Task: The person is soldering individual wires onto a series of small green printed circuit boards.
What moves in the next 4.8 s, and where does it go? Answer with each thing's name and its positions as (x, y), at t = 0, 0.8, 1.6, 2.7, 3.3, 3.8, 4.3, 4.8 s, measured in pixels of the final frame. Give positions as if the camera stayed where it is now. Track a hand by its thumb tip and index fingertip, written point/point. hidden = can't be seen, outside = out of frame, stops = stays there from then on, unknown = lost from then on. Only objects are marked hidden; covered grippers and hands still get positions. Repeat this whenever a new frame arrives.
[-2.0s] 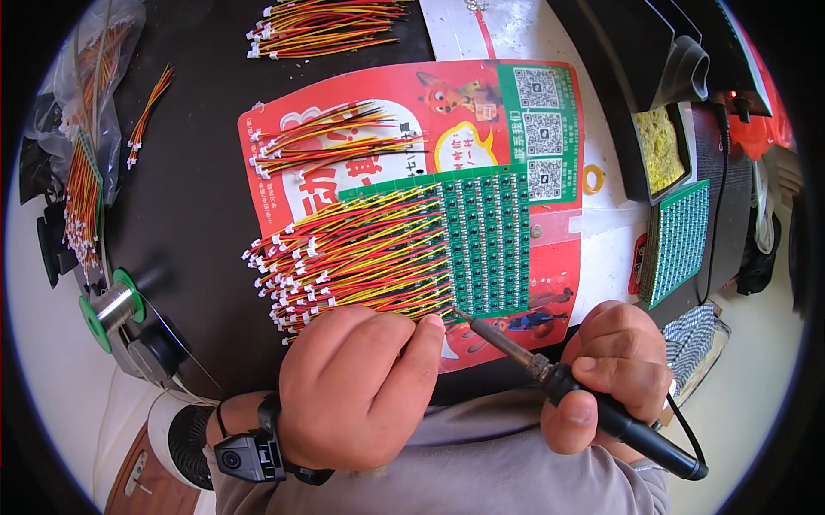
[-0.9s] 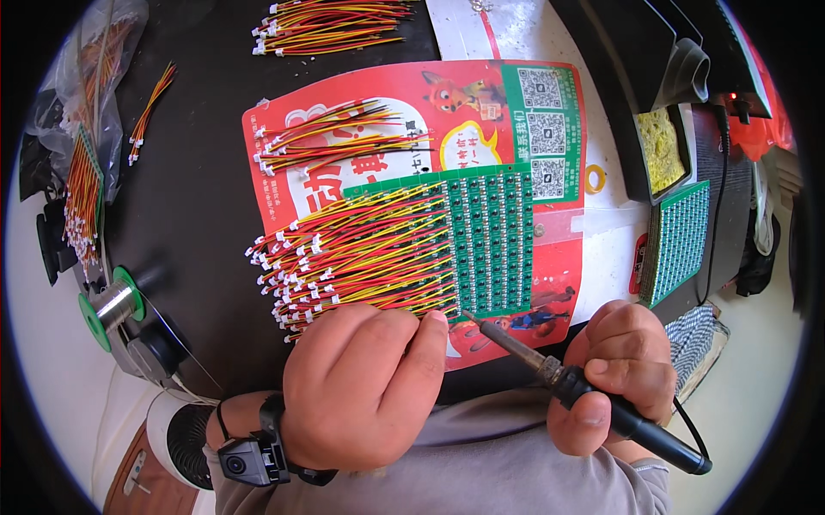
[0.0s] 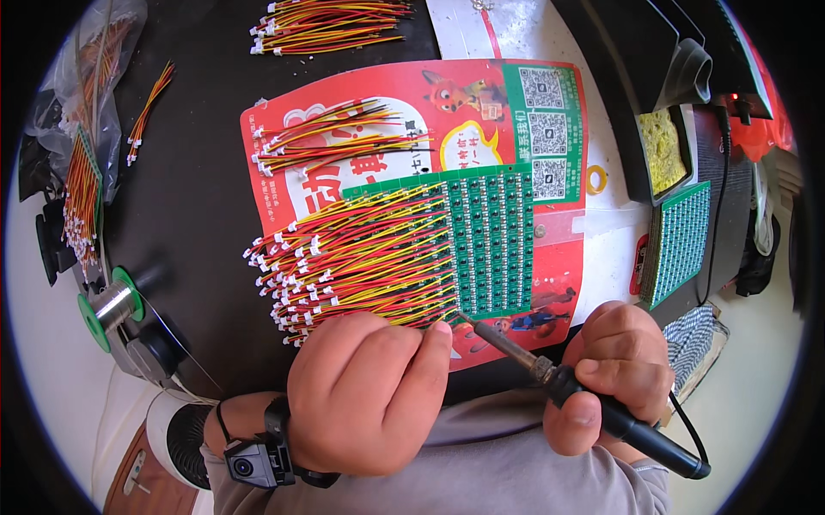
black soldering iron: (570, 388) (574, 388) (572, 388) (617, 374) (620, 333) (676, 331) (663, 323) (654, 288)
green circuit board panel with wires: (450, 247) (450, 247) (450, 247) (447, 247) (448, 254) (448, 254) (447, 259) (439, 265)
red-yellow-black wire with white connector: (420, 323) (421, 321) (419, 319) (406, 312) hidden hidden hidden hidden
left hand: (416, 340)/(437, 328) (422, 346)/(433, 327) (415, 338)/(432, 324) (407, 340)/(427, 321) (360, 316)/(357, 271) (390, 334)/(373, 273) (382, 307)/(367, 280) (355, 292)/(354, 280)
right hand: (540, 394)/(589, 371) (545, 396)/(592, 372) (543, 394)/(589, 372) (563, 463)/(643, 365) (534, 364)/(636, 365) (575, 395)/(690, 366) (625, 417)/(695, 333) (618, 336)/(676, 283)

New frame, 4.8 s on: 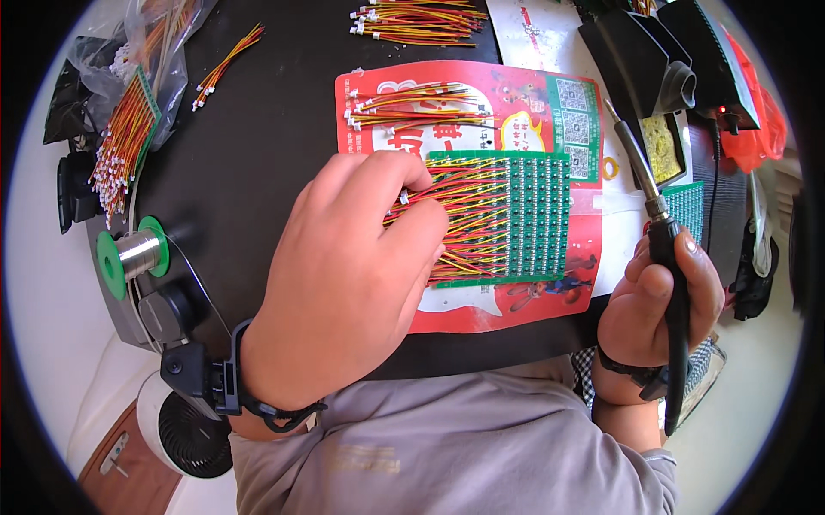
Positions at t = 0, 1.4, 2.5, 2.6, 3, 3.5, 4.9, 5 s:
black soldering iron: (664, 238) (660, 273) (662, 254) (661, 258) stops
green circuit board panel with wires: (500, 219) (504, 212) (511, 194) (506, 200) (500, 205) (498, 203) (497, 220) (497, 220)
left hand: (414, 250)/(420, 233) (481, 293)/(455, 217) (486, 312)/(460, 236) (487, 313)/(462, 239) (483, 313)/(458, 248) (476, 314)/(466, 261) (472, 344)/(464, 304) (470, 351)/(462, 308)
right hand: (641, 280)/(680, 234) (593, 342)/(672, 285) (620, 325)/(680, 264) (618, 330)/(676, 265) (618, 341)/(677, 275) (621, 344)/(677, 278) (608, 342)/(668, 274) (612, 339)/(672, 273)

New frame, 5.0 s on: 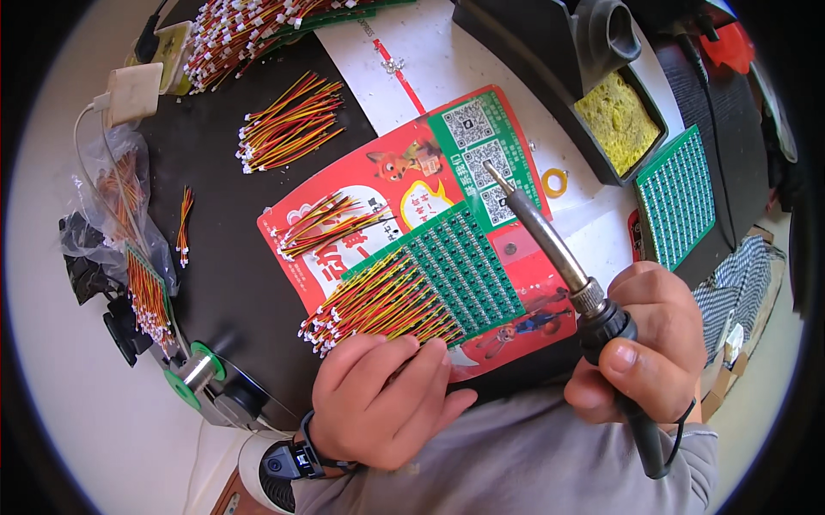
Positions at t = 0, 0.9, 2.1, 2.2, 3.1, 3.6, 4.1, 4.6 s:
black soldering iron: (602, 324) (613, 332) (637, 306) (630, 305) (584, 310) (568, 311) stops
red-yellow-black wire with white connector: hidden hidden (326, 304) (323, 304) (398, 301) (407, 278) stops
left hand: (459, 393)/(435, 366) (288, 256)/(272, 233) (354, 319)/(346, 297) (355, 320)/(342, 299) (400, 311)/(417, 288) (412, 307)/(411, 277) stops
right hand: (546, 409)/(597, 360) (560, 365)/(612, 356) (645, 347)/(655, 254) (621, 351)/(647, 259) (550, 344)/(592, 283) (532, 353)/(572, 286) (527, 356)/(567, 283) (532, 375)/(591, 282)

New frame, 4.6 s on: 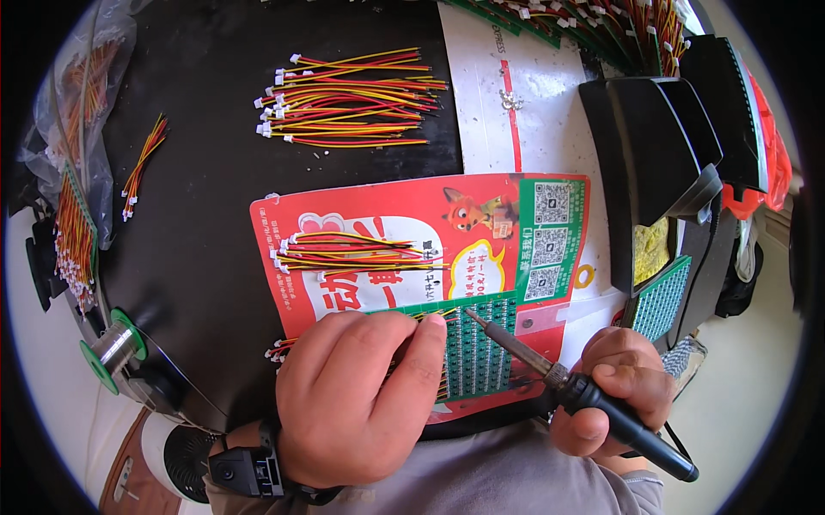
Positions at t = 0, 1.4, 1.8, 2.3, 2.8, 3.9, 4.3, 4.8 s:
right hand: (539, 441)/(600, 373) (509, 423)/(582, 370) (521, 435)/(593, 379) (551, 449)/(604, 378) (523, 415)/(586, 375) (517, 416)/(582, 373) (514, 418)/(581, 374) (547, 453)/(596, 382)

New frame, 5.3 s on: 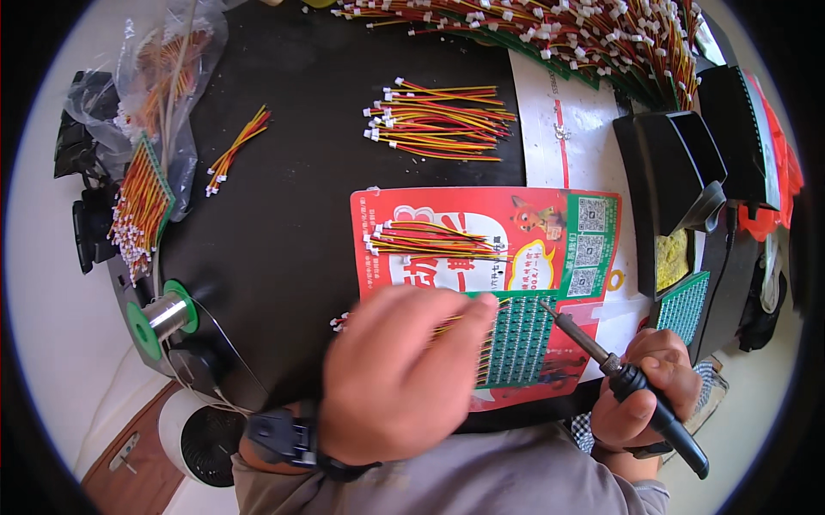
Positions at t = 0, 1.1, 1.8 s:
black soldering iron: (627, 380) (626, 381) (602, 384)
red-yellow-black wire with white connector: hidden (413, 329) (454, 355)
left hand: (463, 320)/(484, 302) (431, 342)/(450, 329) (470, 362)/(491, 332)
right hand: (608, 417)/(650, 363) (612, 404)/(649, 364) (567, 403)/(621, 369)

